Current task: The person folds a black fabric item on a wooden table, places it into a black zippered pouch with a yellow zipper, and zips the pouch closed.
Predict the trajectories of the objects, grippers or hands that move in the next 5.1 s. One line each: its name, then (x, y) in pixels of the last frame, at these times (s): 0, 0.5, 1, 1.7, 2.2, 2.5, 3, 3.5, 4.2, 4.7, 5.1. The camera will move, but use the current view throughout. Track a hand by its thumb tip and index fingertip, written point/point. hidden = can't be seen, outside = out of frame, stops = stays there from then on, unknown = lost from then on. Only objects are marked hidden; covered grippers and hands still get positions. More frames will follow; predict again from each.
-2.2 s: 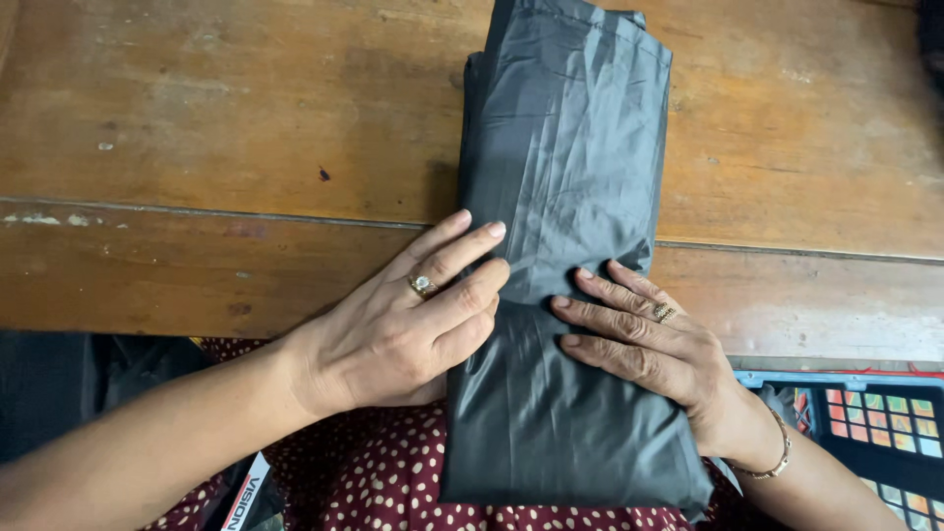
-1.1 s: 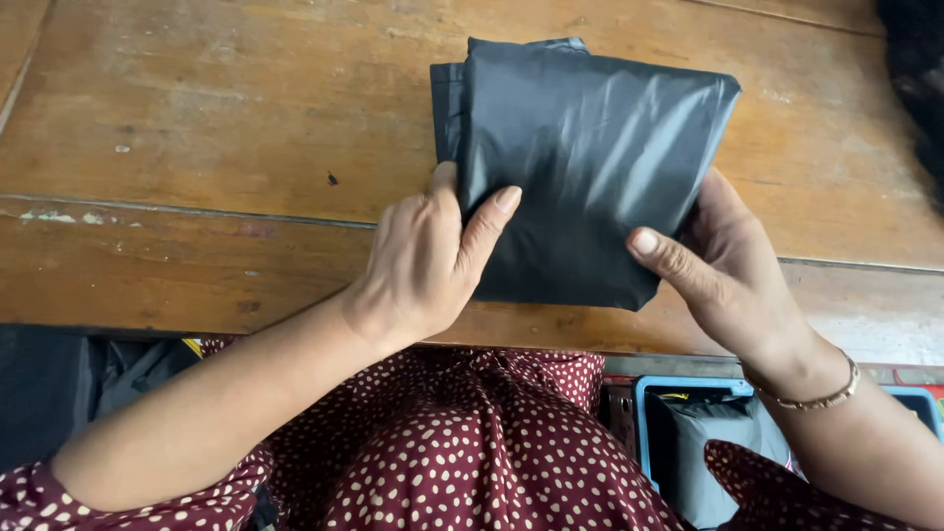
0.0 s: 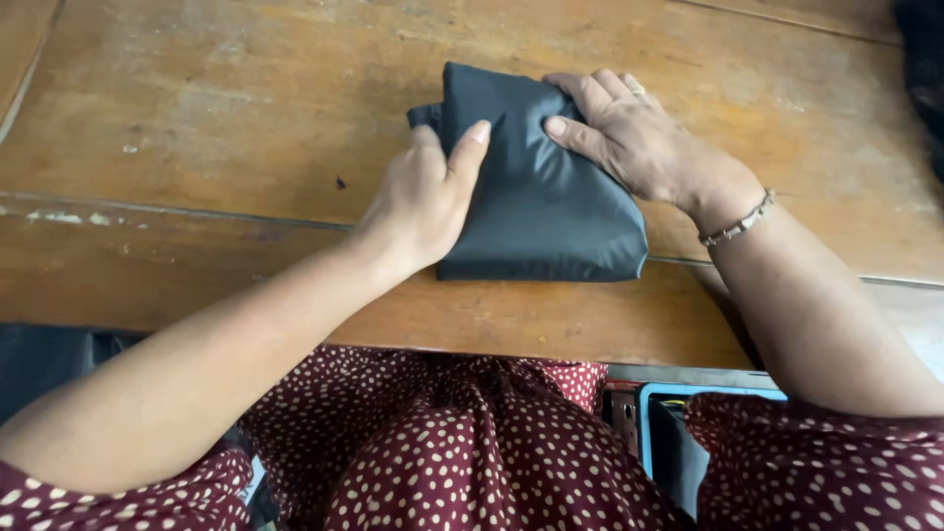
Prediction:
folded black fabric item: (531, 184) (533, 189) (535, 179) (513, 193) (514, 190) (509, 193) (504, 193) (504, 194) (492, 192) (491, 189) (516, 185)
left hand: (480, 125)/(449, 172) (579, 114)/(524, 91) (556, 127)/(522, 49) (537, 106)/(439, 105) (499, 103)/(441, 75) (494, 107)/(433, 105) (504, 100)/(430, 111) (507, 102)/(434, 103) (506, 100)/(446, 104) (512, 113)/(429, 84) (499, 112)/(423, 106)
right hand: (550, 125)/(547, 80) (561, 135)/(553, 75) (572, 123)/(565, 83) (666, 142)/(643, 81) (603, 205)/(620, 165) (615, 166)/(620, 184) (611, 170)/(625, 213) (600, 170)/(640, 131) (479, 296)/(480, 154) (487, 319)/(488, 146) (536, 146)/(542, 96)

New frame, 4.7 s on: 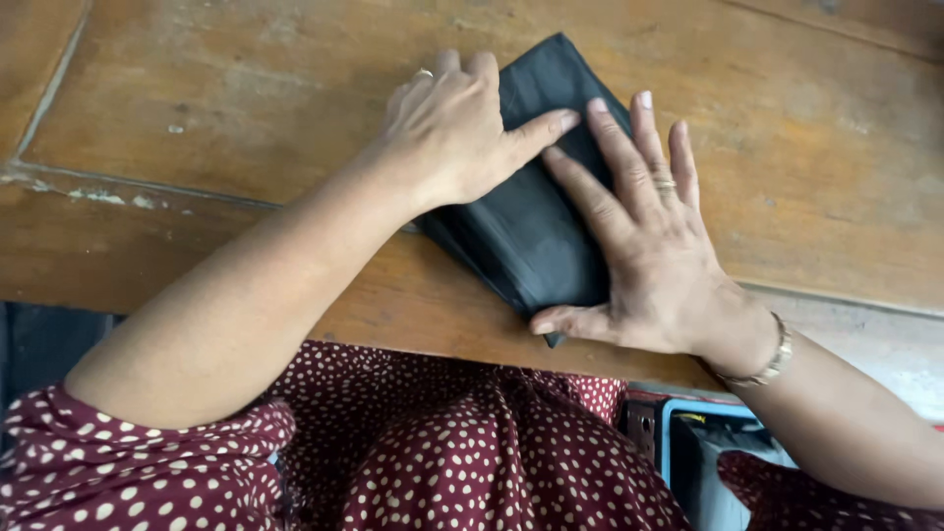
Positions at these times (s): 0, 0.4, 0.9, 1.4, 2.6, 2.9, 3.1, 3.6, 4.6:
folded black fabric item: (546, 195) (570, 192) (611, 160) (593, 115) (620, 143) (628, 140) (632, 144) (641, 151) (625, 158)
left hand: (573, 116)/(483, 78) (564, 115)/(478, 101) (586, 135)/(514, 24) (458, 169)/(510, 86) (551, 197)/(518, 120) (541, 216)/(525, 128) (517, 235)/(531, 128) (548, 226)/(567, 130) (663, 150)/(643, 62)
right hand: (538, 333)/(555, 151) (602, 154)/(602, 99) (642, 202)/(646, 86) (613, 205)/(588, 174) (566, 226)/(540, 173) (559, 222)/(538, 163) (568, 205)/(550, 157) (551, 232)/(533, 183) (660, 369)/(645, 210)

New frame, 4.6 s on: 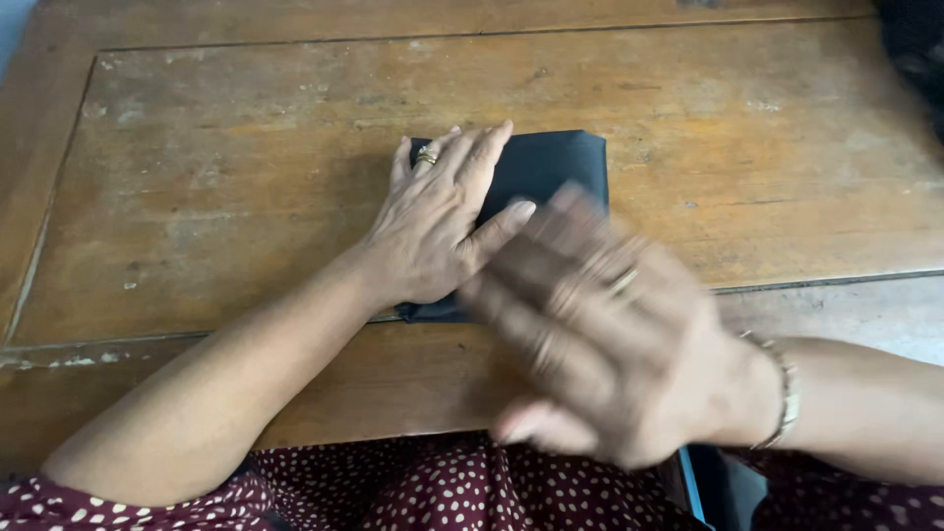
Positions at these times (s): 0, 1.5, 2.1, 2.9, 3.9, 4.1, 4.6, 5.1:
folded black fabric item: (509, 214) (516, 226) (514, 225) (520, 300) (519, 312) (519, 308) (503, 303) (450, 347)
left hand: (526, 207)/(508, 123) (528, 244)/(493, 128) (539, 279)/(498, 138) (442, 374)/(480, 340) (535, 378)/(504, 273) (536, 377)/(504, 272) (517, 423)/(501, 315) (455, 440)/(437, 374)
right hand: (501, 440)/(470, 294) (546, 203)/(564, 122) (564, 229)/(535, 185) (558, 428)/(558, 368) (534, 425)/(562, 258) (531, 419)/(553, 254) (566, 356)/(562, 247) (458, 423)/(394, 365)

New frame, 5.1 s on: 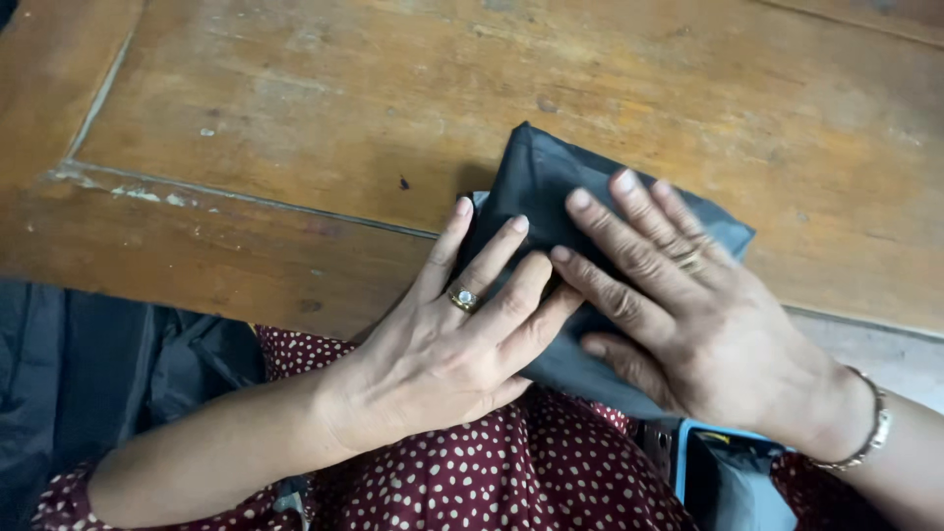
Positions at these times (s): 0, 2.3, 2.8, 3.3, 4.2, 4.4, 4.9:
folded black fabric item: (605, 265) hidden (628, 282) (604, 263) (584, 260) (589, 253) (581, 243)
black pouch with yellow zipper: hidden (29, 382) (157, 274) (477, 2) (353, 15) outside outside
left hand: (531, 372)/(579, 287) (163, 276)/(151, 293) unknown

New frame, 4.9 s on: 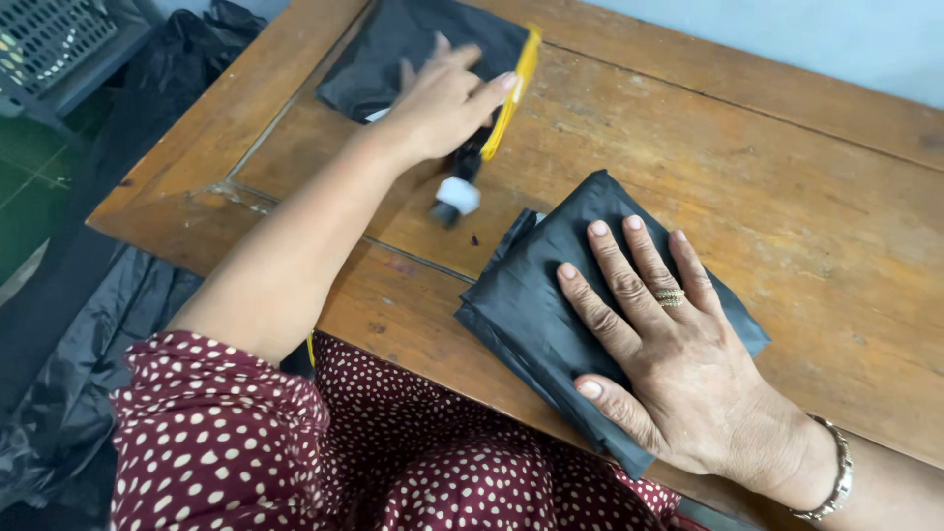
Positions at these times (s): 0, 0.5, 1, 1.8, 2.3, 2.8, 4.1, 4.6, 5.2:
folded black fabric item: (609, 317) (607, 311) (615, 304) (665, 314) (693, 321) (778, 215) (656, 277) (604, 297) (597, 303)
black pouch with yellow zipper: (428, 74) (457, 84) (457, 84) (457, 84) (457, 84) (453, 79) (519, 92) (557, 78) (548, 114)
left hand: (512, 84)/(486, 107) (599, 219)/(520, 229) (623, 249)/(554, 257) (641, 263)/(627, 225) (653, 276)/(638, 180) (539, 154)/(493, 127) (529, 127)/(515, 133) (569, 171)/(548, 174) (500, 201)/(511, 198)
right hand: (580, 390)/(564, 272) (588, 364)/(568, 270) (576, 376)/(574, 277) (687, 266)/(654, 181) (691, 290)/(671, 194) (858, 179)/(859, 118) (689, 205)/(671, 196) (628, 226)/(677, 175) (631, 217)/(626, 173)

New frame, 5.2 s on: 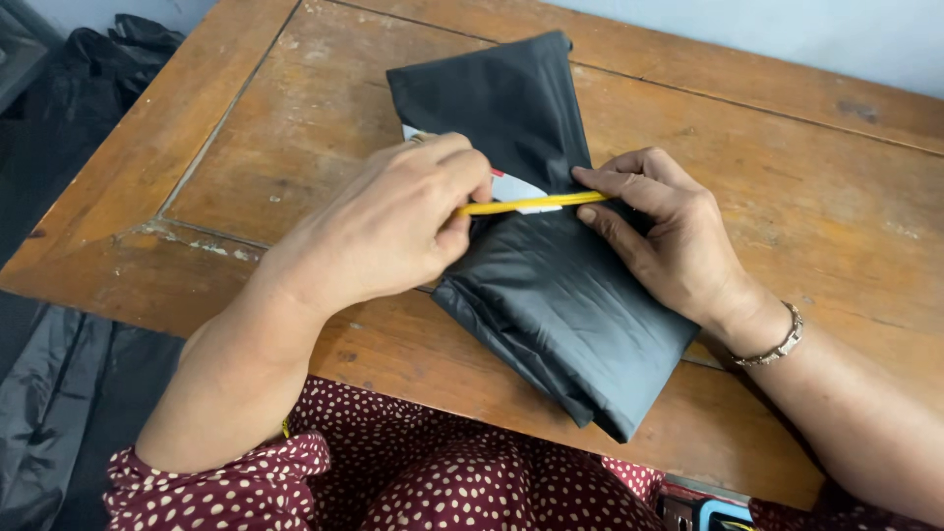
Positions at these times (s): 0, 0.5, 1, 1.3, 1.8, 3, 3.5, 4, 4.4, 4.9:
folded black fabric item: (563, 302) (573, 291) (597, 272) (597, 264) (608, 254) (618, 240) (631, 243) (632, 234) (624, 228) (623, 260)
black pouch with yellow zipper: (490, 125) (545, 120) (540, 115) (526, 114) (517, 120) (496, 130) (489, 143) (470, 133) (457, 140) (436, 84)
left hand: (455, 214)/(465, 209) (457, 205)/(443, 185) (484, 215)/(484, 202) (497, 218)/(502, 207) (500, 229)/(499, 211) (494, 217)/(478, 214) (523, 240)/(506, 255) (507, 239)/(504, 241) (524, 239)/(513, 260) (539, 307)/(518, 272)
right hand: (586, 214)/(576, 171) (608, 202)/(605, 161) (633, 183)/(634, 145) (625, 184)/(628, 148) (522, 324)/(578, 196) (594, 258)/(557, 197) (580, 254)/(564, 209) (610, 256)/(539, 189) (587, 247)/(548, 191) (641, 232)/(636, 130)

